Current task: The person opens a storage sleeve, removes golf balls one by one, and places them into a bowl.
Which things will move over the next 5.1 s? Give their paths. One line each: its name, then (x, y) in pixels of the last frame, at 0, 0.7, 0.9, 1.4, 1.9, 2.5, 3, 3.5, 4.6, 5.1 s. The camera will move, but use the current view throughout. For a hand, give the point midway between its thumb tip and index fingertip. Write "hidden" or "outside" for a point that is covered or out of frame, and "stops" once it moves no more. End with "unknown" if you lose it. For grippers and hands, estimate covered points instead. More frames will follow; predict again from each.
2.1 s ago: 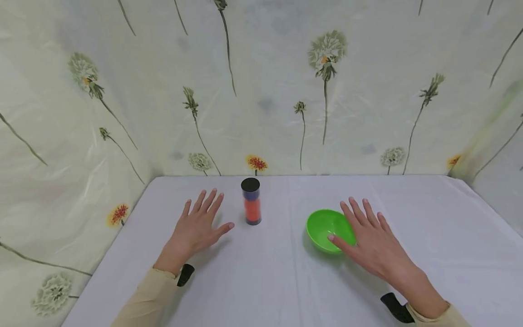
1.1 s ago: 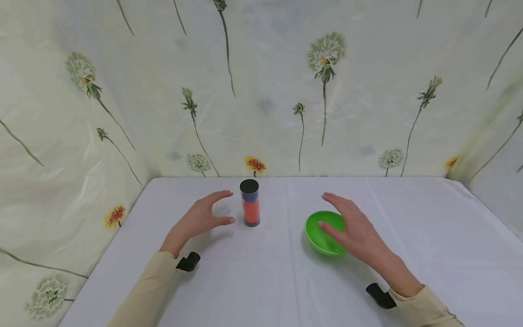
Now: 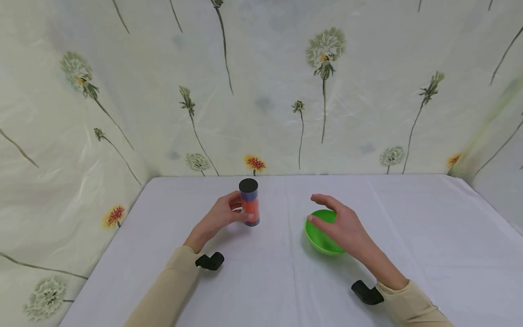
clear plastic storage tube: (250, 203) (250, 204) (250, 205) (247, 206) (249, 208) (255, 209) (259, 212) (261, 214) (260, 222) (259, 221)
black round tube cap: (248, 185) (248, 186) (247, 185) (249, 186) (257, 188) (268, 193) (277, 199) (283, 205) (286, 216) (285, 215)
blue golf ball: (249, 194) (249, 195) (248, 195) (248, 196) (253, 198) (262, 200) (269, 205) (273, 210) (276, 219) (275, 219)
orange golf ball: (250, 206) (250, 206) (250, 206) (247, 207) (248, 209) (253, 210) (258, 212) (258, 214) (259, 222) (258, 221)
left hand: (264, 204) (263, 202) (263, 202) (260, 204) (262, 205) (269, 207) (273, 211) (273, 215) (275, 222) (274, 221)
right hand: (318, 205) (316, 203) (317, 201) (313, 200) (307, 196) (295, 196) (287, 199) (289, 204) (294, 215) (293, 216)

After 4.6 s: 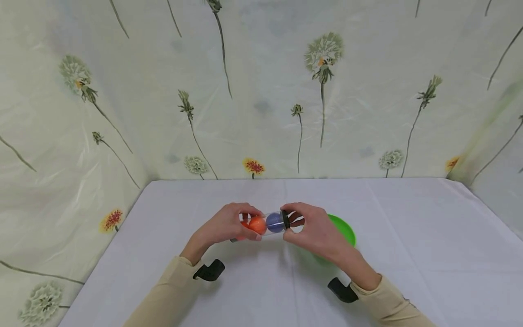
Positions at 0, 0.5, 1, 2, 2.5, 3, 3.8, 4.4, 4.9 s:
clear plastic storage tube: (259, 225) (258, 225) (257, 224) (257, 226) (256, 225) (252, 223) (242, 219) (234, 218) (232, 218)
black round tube cap: (285, 220) (284, 219) (284, 219) (284, 219) (285, 217) (287, 216) (287, 218) (271, 219) (263, 219)
blue golf ball: (275, 223) (273, 223) (273, 223) (273, 223) (270, 222) (265, 218) (248, 210) (241, 209) (238, 209)
orange golf ball: (257, 225) (256, 225) (256, 224) (256, 226) (254, 225) (250, 223) (240, 220) (232, 219) (230, 219)
orange golf ball: (244, 225) (243, 225) (243, 224) (242, 226) (240, 226) (239, 226) (234, 230) (227, 231) (225, 231)
left hand: (273, 226) (272, 225) (272, 226) (272, 226) (269, 226) (266, 222) (254, 217) (248, 216) (246, 216)
right hand: (293, 219) (292, 220) (291, 220) (292, 220) (293, 217) (296, 215) (294, 215) (280, 219) (271, 216)

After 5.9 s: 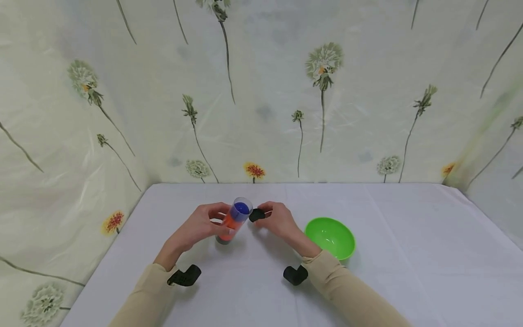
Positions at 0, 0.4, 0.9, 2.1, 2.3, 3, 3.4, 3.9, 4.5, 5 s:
orange golf ball: (226, 233) (224, 235) (223, 236) (224, 233) (224, 232) (222, 230) (220, 223) (220, 222) hidden hidden
right hand: (266, 215) (265, 215) (267, 214) (264, 206) (263, 205) (266, 204) (266, 209) (263, 215) (262, 218) (259, 218)

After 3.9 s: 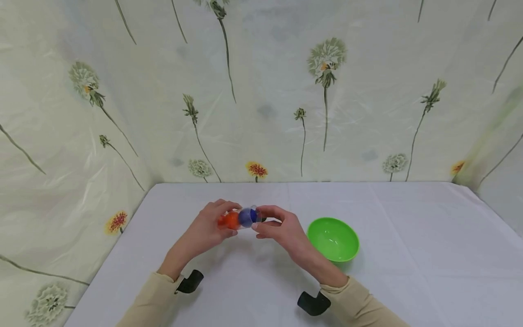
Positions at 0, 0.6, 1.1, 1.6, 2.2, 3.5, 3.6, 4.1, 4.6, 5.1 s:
clear plastic storage tube: (233, 220) (230, 220) (228, 217) (226, 215) stops
blue golf ball: (248, 217) (247, 220) (244, 220) (252, 222) (252, 218) (298, 221) (302, 221) (321, 225) (336, 232) (339, 236)
orange golf ball: (232, 220) (232, 222) (228, 214) (235, 219) (222, 212) stops
left hand: (250, 220) (247, 218) (244, 216) (242, 216) stops
right hand: (265, 216) (263, 219) (261, 219) (259, 218) (260, 215) (308, 219) (312, 219) (330, 221) (342, 227) (345, 231)

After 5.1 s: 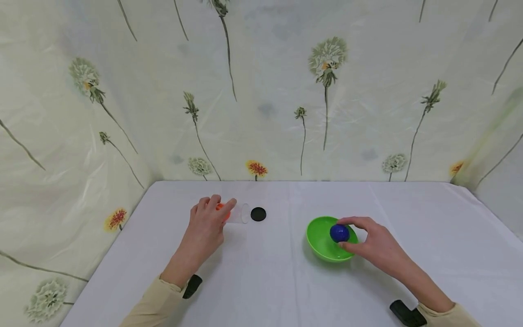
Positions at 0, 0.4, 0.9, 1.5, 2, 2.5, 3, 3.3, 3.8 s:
blue golf ball: (339, 233) (338, 234) (330, 248) stops
right hand: (344, 230) (344, 234) (345, 231) (336, 220) (310, 213) (286, 213) (268, 215) (261, 214) (258, 215)

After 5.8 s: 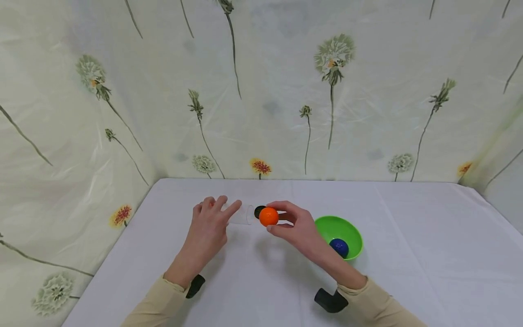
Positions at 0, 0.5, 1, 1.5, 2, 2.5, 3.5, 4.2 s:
orange golf ball: (269, 216) (284, 214) (303, 212) (322, 215) (328, 225) (328, 232) (328, 249) (328, 249)
right hand: (277, 215) (291, 214) (309, 211) (327, 214) (333, 223) (335, 231) (334, 228) (308, 218)

